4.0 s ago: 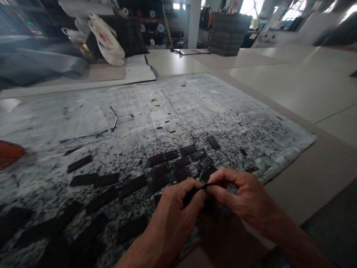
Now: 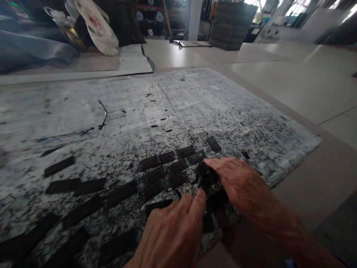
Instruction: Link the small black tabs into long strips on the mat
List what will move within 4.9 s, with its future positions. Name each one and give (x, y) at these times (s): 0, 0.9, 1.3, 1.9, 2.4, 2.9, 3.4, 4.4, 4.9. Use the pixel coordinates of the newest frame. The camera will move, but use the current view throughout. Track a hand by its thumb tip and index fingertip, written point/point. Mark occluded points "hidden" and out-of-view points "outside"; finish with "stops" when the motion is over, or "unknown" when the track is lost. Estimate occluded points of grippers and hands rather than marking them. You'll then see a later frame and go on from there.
small black rectangular tab: hidden hidden hidden (179, 220) (177, 214) (179, 183) (175, 182) stops
bunch of small black tabs: hidden (164, 215) (160, 217) (156, 234) (153, 227) hidden hidden hidden hidden
left hand: (189, 220)/(206, 194) (171, 210)/(180, 201) (168, 213)/(179, 203) (177, 226)/(183, 243) (176, 219)/(177, 236) (161, 227)/(170, 224) (157, 229)/(175, 190) (161, 227)/(172, 191) (161, 223)/(171, 193)
right hand: (220, 174)/(203, 164) (175, 244)/(174, 255) (171, 238)/(170, 256) (184, 218)/(190, 225) (182, 206)/(183, 205) (194, 177)/(190, 179) (187, 180)/(185, 179) (186, 179)/(184, 178) (185, 177)/(183, 176)

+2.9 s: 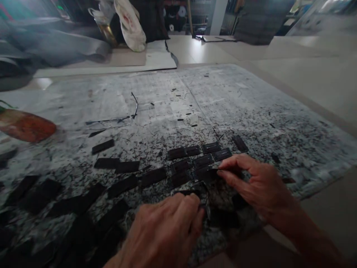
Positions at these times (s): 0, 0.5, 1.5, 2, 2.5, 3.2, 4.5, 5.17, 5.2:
small black rectangular tab: (207, 174) (202, 174) (200, 174) (200, 172) (200, 172) hidden (198, 179) stops
bunch of small black tabs: hidden hidden hidden hidden hidden hidden (106, 226) (135, 232) (137, 232)
left hand: (194, 209)/(199, 209) (183, 212)/(202, 180) (188, 211)/(199, 181) (187, 207)/(197, 183) (186, 205)/(197, 181) (191, 207)/(201, 191) (115, 185)/(140, 172) (169, 262)/(188, 213) (169, 261)/(188, 212)
right hand: (223, 171)/(219, 172) (215, 173)/(212, 172) (213, 172)/(211, 171) (211, 170)/(209, 168) (220, 180)/(207, 173) (206, 187)/(194, 176) (201, 226)/(193, 221) (169, 257)/(164, 266) (169, 256)/(165, 265)

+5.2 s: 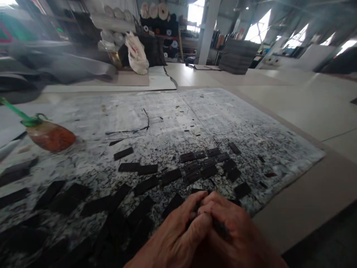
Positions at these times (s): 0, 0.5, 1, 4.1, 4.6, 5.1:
small black rectangular tab: hidden (200, 205) (198, 196) (191, 178) stops
bunch of small black tabs: (176, 207) (187, 211) (182, 204) hidden hidden hidden
left hand: (205, 215)/(208, 192) (202, 205)/(211, 212) (195, 203)/(194, 184) unknown
right hand: (200, 222)/(198, 230) (205, 208)/(201, 203) (204, 198)/(201, 190) (200, 169)/(193, 164) (202, 165)/(196, 162) (210, 178)/(198, 176)

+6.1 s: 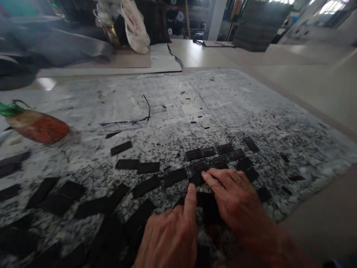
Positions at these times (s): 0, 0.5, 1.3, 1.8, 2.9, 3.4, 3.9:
small black rectangular tab: hidden hidden hidden (204, 205) (200, 166) stops
left hand: (179, 223)/(192, 187) (183, 218)/(192, 187) (184, 229)/(203, 195) (215, 222)/(204, 187) unknown
right hand: (216, 185)/(202, 174) (219, 190)/(204, 182) (198, 243)/(190, 236) (207, 219)/(210, 214) (209, 163)/(206, 163) stops

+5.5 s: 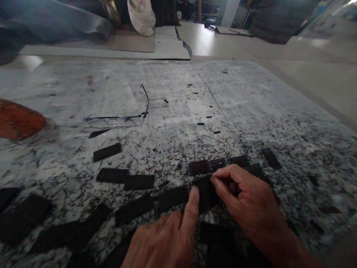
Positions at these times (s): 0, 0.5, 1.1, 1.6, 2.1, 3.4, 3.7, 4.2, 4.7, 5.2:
small black rectangular tab: hidden hidden hidden hidden hidden hidden hidden hidden outside (254, 234)
right hand: (218, 178)/(214, 182) (232, 173)/(227, 166) (223, 173)/(217, 165) (254, 170)/(242, 165) (250, 174)/(236, 167) (221, 207)/(201, 194) (219, 212)/(198, 196) (227, 241)/(204, 218) outside (250, 244)/(241, 243)

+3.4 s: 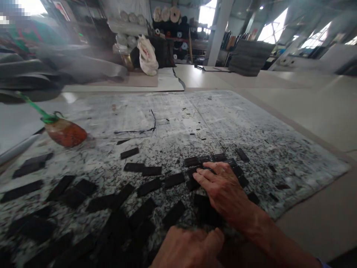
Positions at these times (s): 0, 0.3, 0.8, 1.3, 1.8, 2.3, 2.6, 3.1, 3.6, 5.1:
small black rectangular tab: hidden hidden hidden (198, 218) (222, 189) (213, 168) stops
bunch of small black tabs: hidden hidden (193, 216) (180, 224) (183, 218) hidden hidden hidden hidden hidden
right hand: (207, 183)/(193, 176) (205, 186)/(192, 178) (206, 192)/(194, 183) (189, 232)/(186, 228) (218, 191)/(217, 198) (219, 168)/(220, 176) (217, 168)/(217, 176) (215, 169)/(216, 177) (219, 165)/(220, 171) (227, 172)/(216, 164)

